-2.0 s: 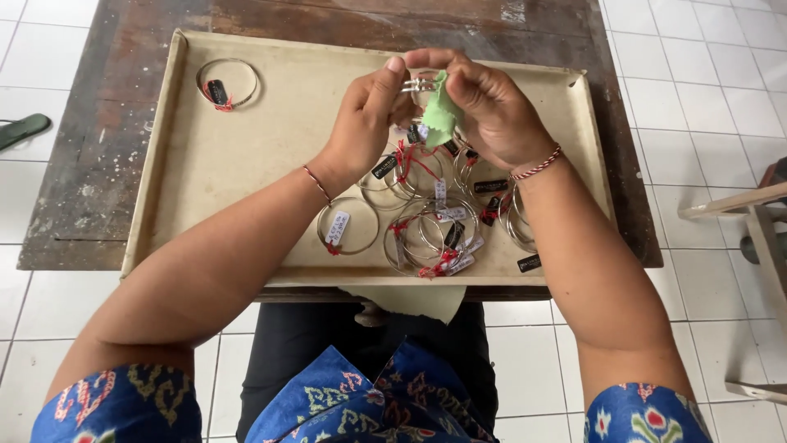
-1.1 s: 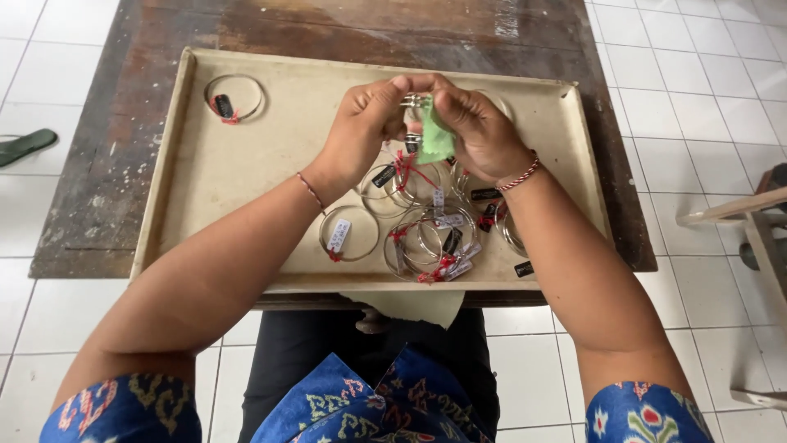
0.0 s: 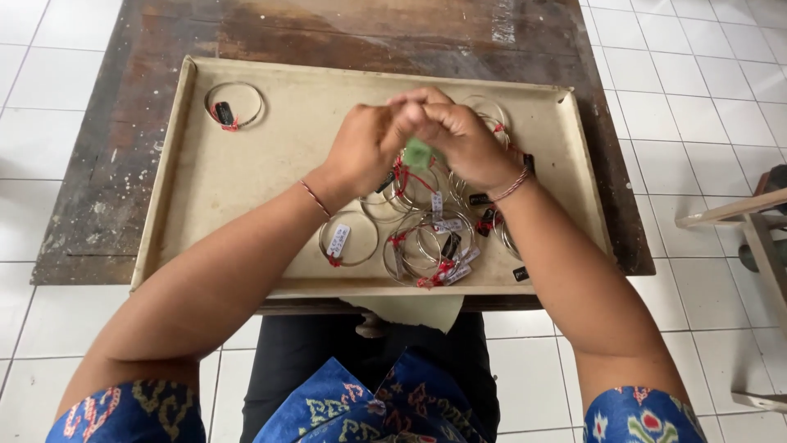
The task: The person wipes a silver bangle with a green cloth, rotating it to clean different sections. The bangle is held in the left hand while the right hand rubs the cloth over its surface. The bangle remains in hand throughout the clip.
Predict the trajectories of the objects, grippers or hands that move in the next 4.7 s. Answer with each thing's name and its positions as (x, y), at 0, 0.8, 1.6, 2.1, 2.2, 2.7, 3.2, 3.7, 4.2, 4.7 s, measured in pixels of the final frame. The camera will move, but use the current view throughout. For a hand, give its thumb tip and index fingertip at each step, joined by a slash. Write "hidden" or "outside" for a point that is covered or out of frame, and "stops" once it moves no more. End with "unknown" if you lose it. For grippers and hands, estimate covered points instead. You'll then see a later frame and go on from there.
silver bangle set with tags: (410, 119) (402, 128) (400, 129) (400, 128) (401, 130) (404, 142) (399, 130) (393, 118) (395, 116) (403, 127)
green polishing cloth: (418, 151) (426, 142) (424, 145) (422, 143) (416, 153) (420, 149) (423, 148) (403, 130) (416, 131) (417, 132)
left hand: (417, 110)/(397, 150) (390, 83)/(411, 128) (372, 85)/(396, 133) (380, 89)/(393, 137) (410, 106)/(409, 148) (404, 107)/(432, 132) (417, 109)/(387, 142) (397, 77)/(374, 120) (382, 76)/(386, 127) (403, 93)/(395, 136)
right hand: (406, 118)/(394, 145) (431, 110)/(423, 142) (423, 116)/(430, 149) (420, 114)/(426, 148) (416, 121)/(422, 150) (418, 128)/(411, 151) (414, 113)/(436, 141) (418, 120)/(407, 113) (431, 115)/(411, 116) (429, 122)/(401, 123)

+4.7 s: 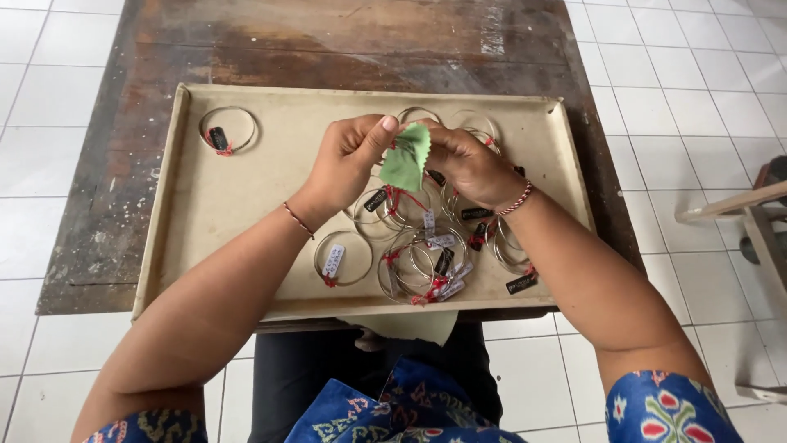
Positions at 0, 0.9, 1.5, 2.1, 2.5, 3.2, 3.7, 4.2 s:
silver bangle set with tags: (393, 150) (397, 144) (393, 148) (397, 146) (406, 140) (396, 137) (393, 139) (386, 141)
green polishing cloth: (407, 156) (409, 152) (410, 152) (419, 154) (421, 148) (412, 140) (418, 136) (407, 145)
left hand: (393, 116)/(386, 157) (397, 121)/(391, 161) (385, 120)/(418, 128) (401, 120)/(396, 150) (399, 123)/(405, 127) (395, 117)/(403, 135) (403, 127)/(400, 137) (384, 116)/(379, 138)
right hand: (418, 146)/(391, 147) (419, 145)/(393, 138) (417, 148)/(387, 127) (426, 147)/(410, 149) (426, 140)/(422, 146) (428, 129)/(428, 143) (426, 146)/(431, 143) (421, 153)/(422, 144)

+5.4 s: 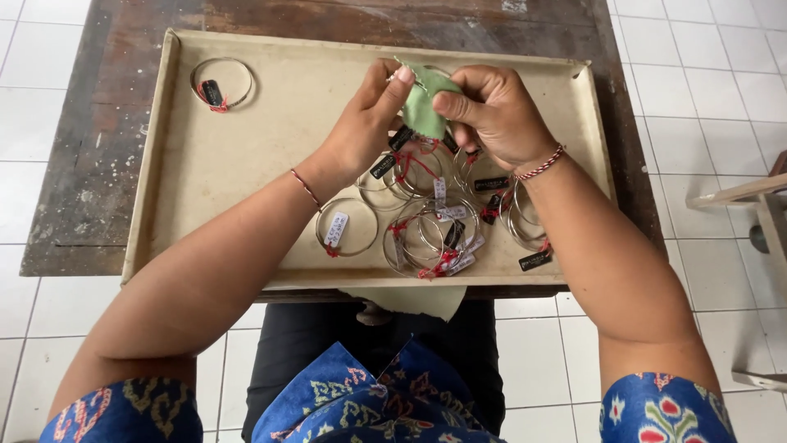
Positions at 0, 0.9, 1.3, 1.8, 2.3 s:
silver bangle set with tags: (407, 95) (392, 102) (396, 109) (411, 94) (408, 108)
green polishing cloth: (427, 101) (411, 83) (414, 101) (433, 87) (429, 105)
left hand: (408, 71)/(404, 90) (382, 61)/(394, 76) (389, 61)/(392, 84) (417, 81)/(408, 92) (406, 80)/(409, 95)
right hand: (432, 102)/(444, 113) (456, 72)/(437, 76) (430, 111)/(419, 108) (448, 81)/(445, 105) (445, 88)/(450, 114)

